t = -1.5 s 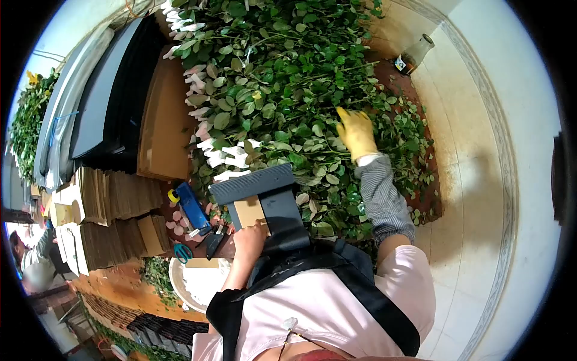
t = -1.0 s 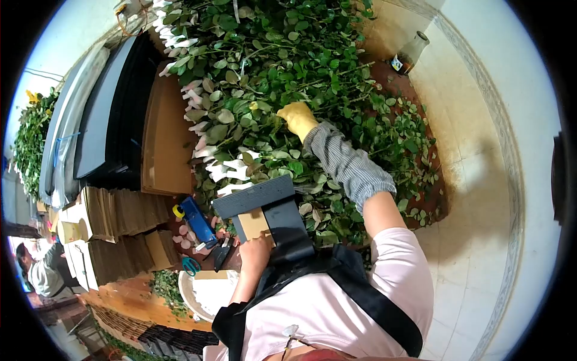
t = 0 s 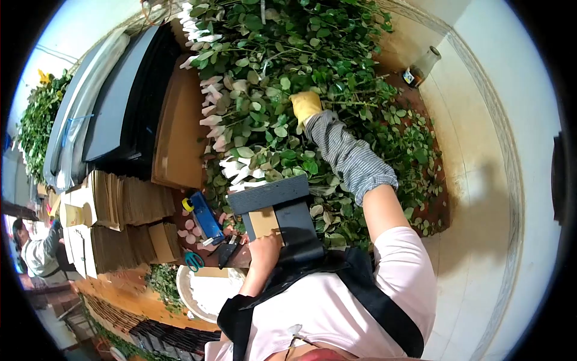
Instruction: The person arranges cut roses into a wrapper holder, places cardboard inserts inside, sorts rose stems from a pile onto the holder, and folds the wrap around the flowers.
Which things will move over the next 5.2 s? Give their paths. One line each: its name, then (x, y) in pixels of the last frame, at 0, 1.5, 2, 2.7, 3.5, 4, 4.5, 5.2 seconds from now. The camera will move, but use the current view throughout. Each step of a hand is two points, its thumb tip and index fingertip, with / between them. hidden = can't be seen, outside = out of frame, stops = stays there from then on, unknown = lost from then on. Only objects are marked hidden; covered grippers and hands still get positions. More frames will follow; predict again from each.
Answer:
pink rose with leafy stem: hidden (301, 242) (298, 243) (298, 244) (299, 241) (297, 241) (298, 231) (295, 237)
pink rose with leafy stem: hidden hidden (224, 140) (267, 101) hidden hidden hidden hidden
pink rose with leafy stem: hidden hidden hidden hidden (281, 99) (310, 130) (310, 130) (304, 127)
pink rose with leafy stem: hidden hidden hidden hidden hidden (299, 219) (304, 225) (302, 231)
right hand: (297, 100)/(295, 98) (341, 172)/(337, 153) (273, 113)/(257, 114) (297, 108)/(296, 105) (340, 122)/(336, 119) (346, 213)/(340, 209) (340, 229)/(338, 224) (338, 152)/(336, 146)

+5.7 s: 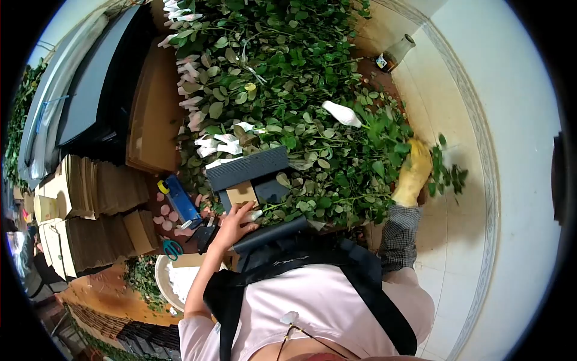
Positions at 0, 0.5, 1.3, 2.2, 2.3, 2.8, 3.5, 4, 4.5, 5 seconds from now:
pink rose with leafy stem: (383, 135) (242, 75) (243, 78) hidden hidden hidden hidden hidden hidden hidden
pink rose with leafy stem: hidden hidden hidden (270, 87) (284, 129) (285, 125) hidden hidden hidden hidden
pink rose with leafy stem: hidden hidden hidden hidden hidden hidden (312, 76) (311, 82) (314, 61) (358, 78)
right hand: (412, 157)/(410, 140) (272, 64)/(270, 55) (289, 111)/(288, 107) (337, 101)/(331, 95) (326, 131)/(321, 122) (345, 78)/(350, 67) (424, 96)/(436, 83) (363, 100)/(367, 88) (358, 82)/(358, 73) (411, 109)/(415, 93)

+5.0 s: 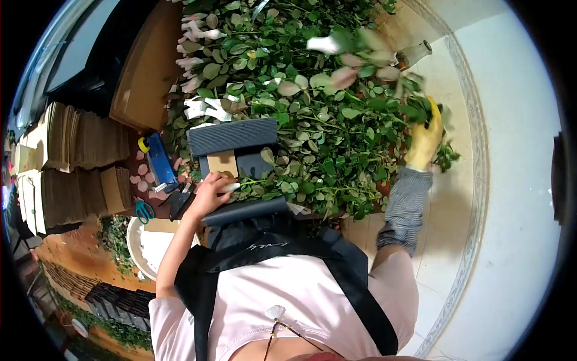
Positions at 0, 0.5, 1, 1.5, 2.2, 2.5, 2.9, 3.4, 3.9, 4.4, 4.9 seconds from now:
pink rose with leafy stem: (370, 65) (437, 123) (270, 174) (261, 177) (257, 182) (258, 181) (256, 181) (260, 178) stops
pink rose with leafy stem: (311, 90) (311, 90) (311, 90) (311, 90) (270, 104) hidden hidden hidden hidden hidden hidden
pink rose with leafy stem: hidden hidden hidden hidden hidden hidden hidden (291, 65) (290, 91) (290, 91) (292, 80)
left hand: (229, 193)/(234, 182) (229, 193)/(234, 180) (228, 196)/(231, 185) (228, 191)/(229, 172) (227, 192)/(225, 169) stops
right hand: (417, 111)/(425, 96) (431, 151)/(438, 134) (315, 178)/(313, 175) (354, 142)/(360, 129) (321, 111)/(317, 101) (328, 91)/(328, 81) (329, 83)/(331, 80) (412, 102)/(419, 89) (323, 101)/(325, 91) (359, 126)/(365, 116) (341, 107)/(346, 99)

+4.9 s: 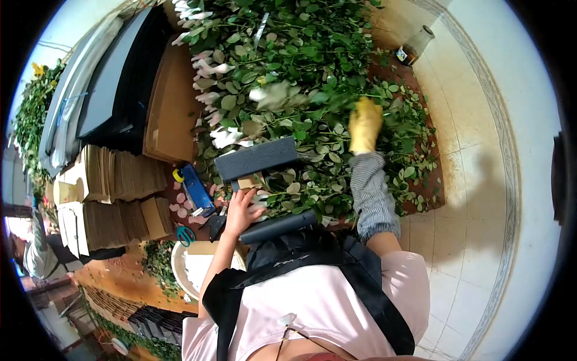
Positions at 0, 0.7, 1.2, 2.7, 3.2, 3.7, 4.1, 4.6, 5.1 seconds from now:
pink rose with leafy stem: (281, 210) (281, 210) (281, 210) (281, 210) (281, 210) (273, 212) (264, 213) stops
pink rose with leafy stem: (287, 198) (287, 198) (287, 198) (287, 198) (287, 198) (287, 198) (277, 203) (272, 204) (269, 202)
pink rose with leafy stem: (290, 192) (286, 191) (286, 191) (286, 191) (286, 191) (286, 191) (286, 191) (275, 194) (276, 193)
pink rose with leafy stem: (302, 97) (285, 178) (284, 186) (280, 180) stops
pink rose with leafy stem: hidden hidden hidden (298, 159) (287, 169) (275, 172) stops
white mesh bud sleeves: hidden hidden hidden hidden (248, 211) (248, 211) (214, 217) (207, 213) (209, 213)
left hand: (261, 209)/(255, 189) (260, 211)/(253, 195) (260, 210)/(252, 194) (262, 211)/(252, 193) (262, 209)/(252, 193) (235, 211)/(235, 212) (218, 213)/(222, 213) (222, 207)/(224, 210) (214, 213)/(218, 216)
right hand: (354, 114)/(357, 104) (344, 180)/(340, 174) (349, 157)/(347, 143) (339, 156)/(328, 148) (320, 180)/(320, 178) (270, 216)/(271, 211) (267, 215)/(271, 210) (264, 207)/(263, 200) (263, 197)/(268, 192)

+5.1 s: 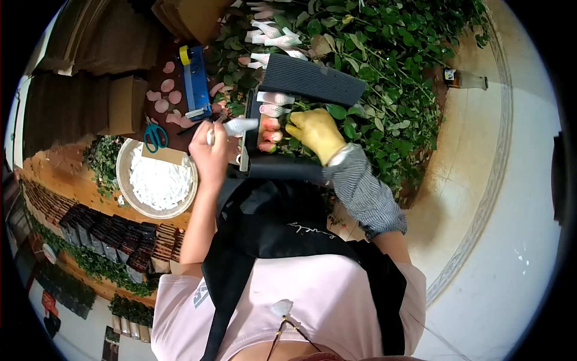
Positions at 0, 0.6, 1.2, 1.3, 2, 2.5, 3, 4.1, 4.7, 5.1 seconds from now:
pink rose with leafy stem: (311, 104) (311, 104) (305, 102) (305, 102) (299, 99) (295, 101) stops
white mesh bud sleeves: (233, 128) (262, 117) (258, 139) (264, 130) hidden hidden hidden hidden hidden hidden
left hand: (222, 125)/(224, 129) (271, 115)/(265, 116) (268, 112)/(257, 113) (273, 104)/(264, 106) (162, 166)/(164, 162) (253, 130)/(253, 123) (255, 130)/(260, 118) (286, 154)/(279, 150) (287, 148)/(278, 140) (289, 141)/(279, 133)
right hand: (288, 128)/(297, 124) (295, 117)/(303, 114) (294, 114)/(302, 115) (296, 110)/(304, 112) (298, 111)/(300, 101) (279, 144)/(278, 132) (278, 142)/(287, 136) (282, 130)/(286, 125) (285, 125)/(284, 112) (288, 119)/(283, 109)

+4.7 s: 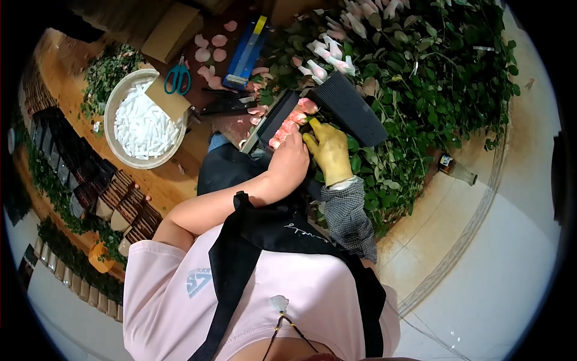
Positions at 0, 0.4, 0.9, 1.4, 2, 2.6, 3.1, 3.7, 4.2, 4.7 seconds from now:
black corrugated wrapper: (320, 140) (320, 140) (320, 140) (335, 150) (353, 171) (313, 139) (319, 139) (326, 147) (316, 138) (323, 139)
brown cardboard insert: hidden hidden hidden hidden hidden (176, 28) (183, 28) (302, 132) stops
left hand: (299, 156)/(294, 145) (302, 151)/(297, 139) (303, 153)/(298, 144) (303, 140)/(314, 127) (292, 112)/(303, 105) (173, 37)/(162, 29) (187, 56)/(172, 25) (297, 127)/(289, 125) (305, 167)/(306, 136) (286, 114)/(280, 103)
right hand: (306, 135)/(312, 124) (315, 131)/(315, 120) (315, 129)/(319, 113) (311, 212)/(299, 201) (333, 210)/(338, 169) (307, 145)/(321, 116) (308, 146)/(323, 118) (315, 156)/(314, 146) (307, 143)/(319, 122) (312, 149)/(320, 133)

